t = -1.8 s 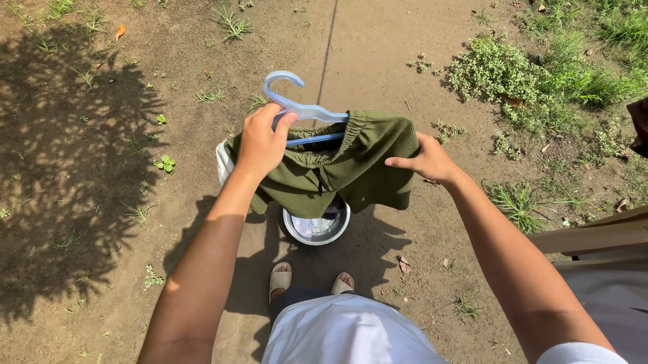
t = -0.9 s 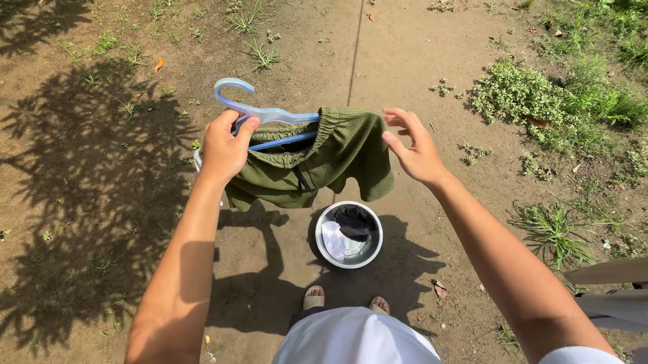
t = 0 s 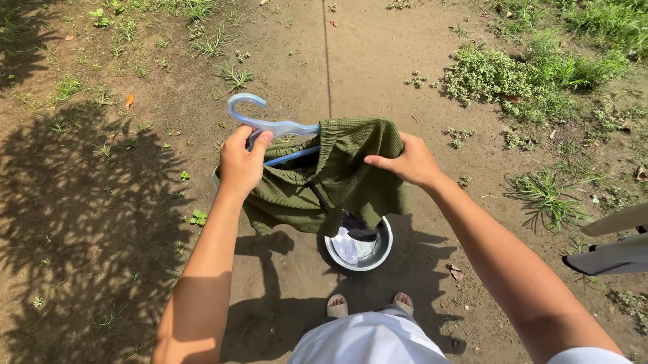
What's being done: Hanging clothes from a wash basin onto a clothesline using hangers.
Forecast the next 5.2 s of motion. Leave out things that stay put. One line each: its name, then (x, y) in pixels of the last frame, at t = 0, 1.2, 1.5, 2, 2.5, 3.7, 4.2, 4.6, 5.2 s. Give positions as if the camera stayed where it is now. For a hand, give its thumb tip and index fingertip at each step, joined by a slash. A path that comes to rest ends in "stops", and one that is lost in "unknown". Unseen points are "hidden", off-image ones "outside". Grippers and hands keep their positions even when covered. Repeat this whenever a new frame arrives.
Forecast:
olive green shorts: (324, 182) (346, 196) (371, 197) (422, 160) (542, 76) outside (645, 72) (645, 72) outside
light blue plastic hanger: (271, 128) (345, 136) (370, 124) (475, 68) outside outside outside outside outside
left hand: (269, 134)/(266, 132) (335, 139)/(336, 134) (350, 139)/(357, 122) (433, 90)/(439, 89) outside outside outside outside outside
right hand: (368, 161)/(375, 140) (352, 148)/(358, 140) (381, 136)/(385, 130) (483, 90)/(505, 51) outside outside outside outside outside

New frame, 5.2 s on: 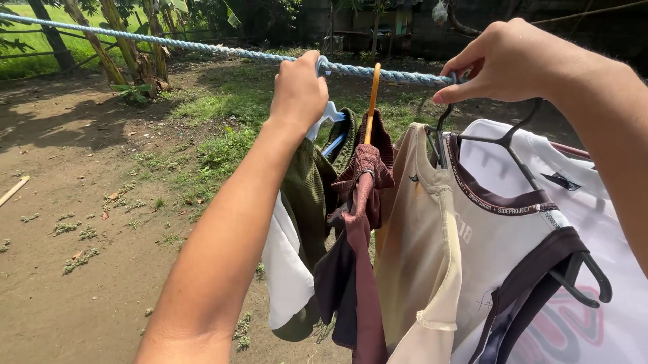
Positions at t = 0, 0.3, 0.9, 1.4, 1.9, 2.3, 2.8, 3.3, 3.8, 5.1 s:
olive green shorts: (309, 197) (295, 178) stops
orange hanger with maroon shorts: (362, 202) (355, 209) (385, 323) (385, 323) (385, 323) (385, 323) (385, 323) hidden hidden hidden
beige T-shirt on a dark hanger: (420, 243) (412, 246) (412, 274) (362, 319) stops
dark-trimmed grey tank top on a black hanger: (501, 253) (501, 253) (489, 257) (474, 272) (328, 288) stops
left hand: (321, 77)/(318, 56) (366, 63)/(364, 32) (457, 102)/(452, 45) (435, 185)/(431, 149) outside/(404, 321) outside unknown
right hand: (438, 105)/(453, 72) (460, 95)/(471, 62) (501, 105)/(518, 80) (534, 135)/(548, 83) outside/(622, 338) outside outside outside outside unknown

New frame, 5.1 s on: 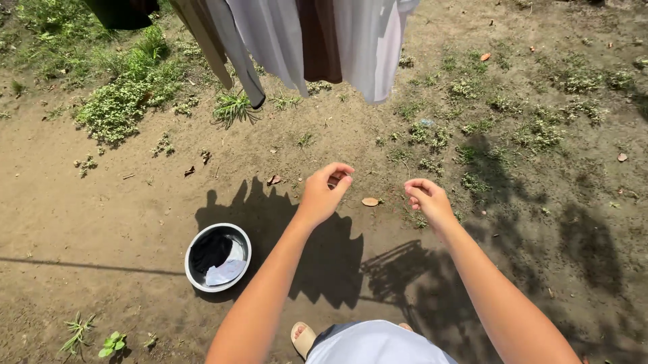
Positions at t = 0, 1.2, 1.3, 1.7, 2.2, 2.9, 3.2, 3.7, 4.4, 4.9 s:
black plastic hanger: hidden hidden hidden hidden outside outside outside outside (427, 36) (333, 191)
left hand: (350, 179)/(351, 172) outside outside outside outside outside outside outside (410, 57)/(404, 56) (325, 211)/(323, 209)
right hand: (409, 188)/(405, 185) outside outside outside outside outside outside outside (445, 22)/(439, 22) (334, 176)/(344, 183)

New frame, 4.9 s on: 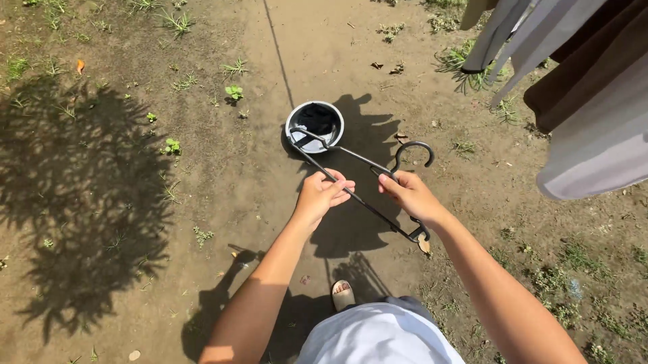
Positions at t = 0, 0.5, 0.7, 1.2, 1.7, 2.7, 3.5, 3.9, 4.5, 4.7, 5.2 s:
black plastic hanger: (367, 182) (308, 129) (291, 109) (298, 73) (306, 79) (328, 112) (325, 72) (319, 43) (294, 16) (298, 1) outside
white boxer shorts: (302, 139) (302, 139) (302, 139) (302, 139) (302, 139) (296, 136) (291, 52) (286, 24) (267, 12) (254, 2) (277, 16)
left hand: (342, 182)/(343, 179) (283, 130)/(284, 131) (265, 108)/(267, 111) (254, 80)/(257, 81) (276, 97)/(277, 97) (306, 143)/(306, 144) (288, 49)/(288, 50) (284, 22)/(285, 22) outside outside outside
right hand: (383, 176)/(382, 190) (315, 121)/(320, 129) (299, 97)/(301, 109) (295, 74)/(296, 79) (303, 83)/(307, 85) (328, 115)/(331, 115) (314, 72)/(322, 74) (309, 38)/(316, 46) (289, 2)/(290, 7) (290, 1)/(290, 5) outside

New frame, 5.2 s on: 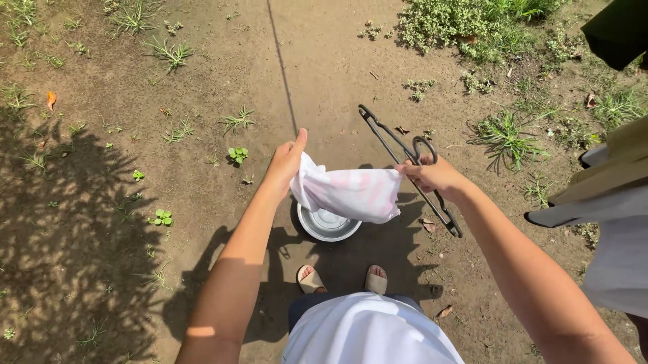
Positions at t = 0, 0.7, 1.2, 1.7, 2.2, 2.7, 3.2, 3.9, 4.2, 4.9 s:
black plastic hanger: (413, 167) (379, 126) (367, 110) (392, 125) (387, 96) (411, 95) (404, 108) (419, 112) (436, 127) (445, 126)
white boxer shorts: (346, 192) (356, 187) (362, 178) (351, 171) (368, 169) (375, 163) (356, 178) (354, 166) (361, 172) (366, 174)
left hand: (303, 137)/(306, 151) (361, 139)/(366, 142) (353, 151)/(351, 138) (332, 133)/(328, 128) (345, 128)/(331, 117) (330, 130)/(334, 123) (346, 126)/(353, 118) (310, 131)/(321, 119) (297, 136)/(299, 129) (309, 129)/(306, 123)
right hand: (398, 172)/(409, 174) (367, 160)/(374, 148) (364, 124)/(375, 124) (393, 152)/(405, 135) (380, 102)/(378, 77) (401, 98)/(400, 88) (406, 122)/(420, 113) (424, 125)/(430, 123) (452, 147)/(455, 139) (444, 145)/(449, 140)

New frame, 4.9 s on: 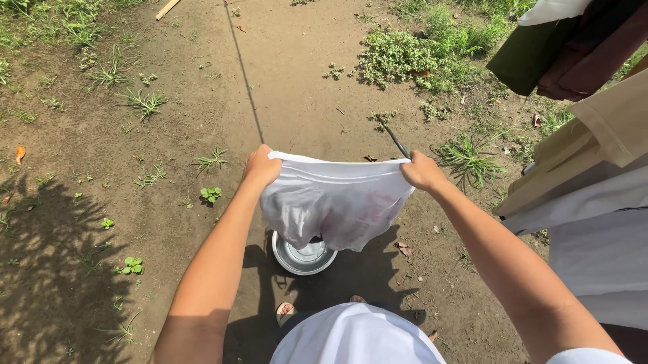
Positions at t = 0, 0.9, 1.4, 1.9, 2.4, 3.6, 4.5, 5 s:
black plastic hanger: (403, 150) (421, 188) (428, 179) (391, 179) (360, 173) (369, 172) (333, 149) (325, 137)
white boxer shorts: (334, 199) (337, 219) (316, 206) (317, 201) (340, 216) (332, 211) (308, 206) (306, 207)
left hand: (275, 158)/(273, 154) (308, 164)/(308, 163) (298, 146)/(296, 152) (302, 157)/(297, 152) (334, 156)/(335, 133) (315, 155)/(313, 146) (297, 151)/(291, 151) (288, 152)/(279, 147)
right hand: (404, 167)/(408, 162) (414, 201)/(413, 184) (442, 174)/(434, 178) (407, 186)/(403, 180) (376, 178)/(373, 177) (376, 168)/(373, 171) (330, 203)/(323, 183) (338, 207)/(324, 185)

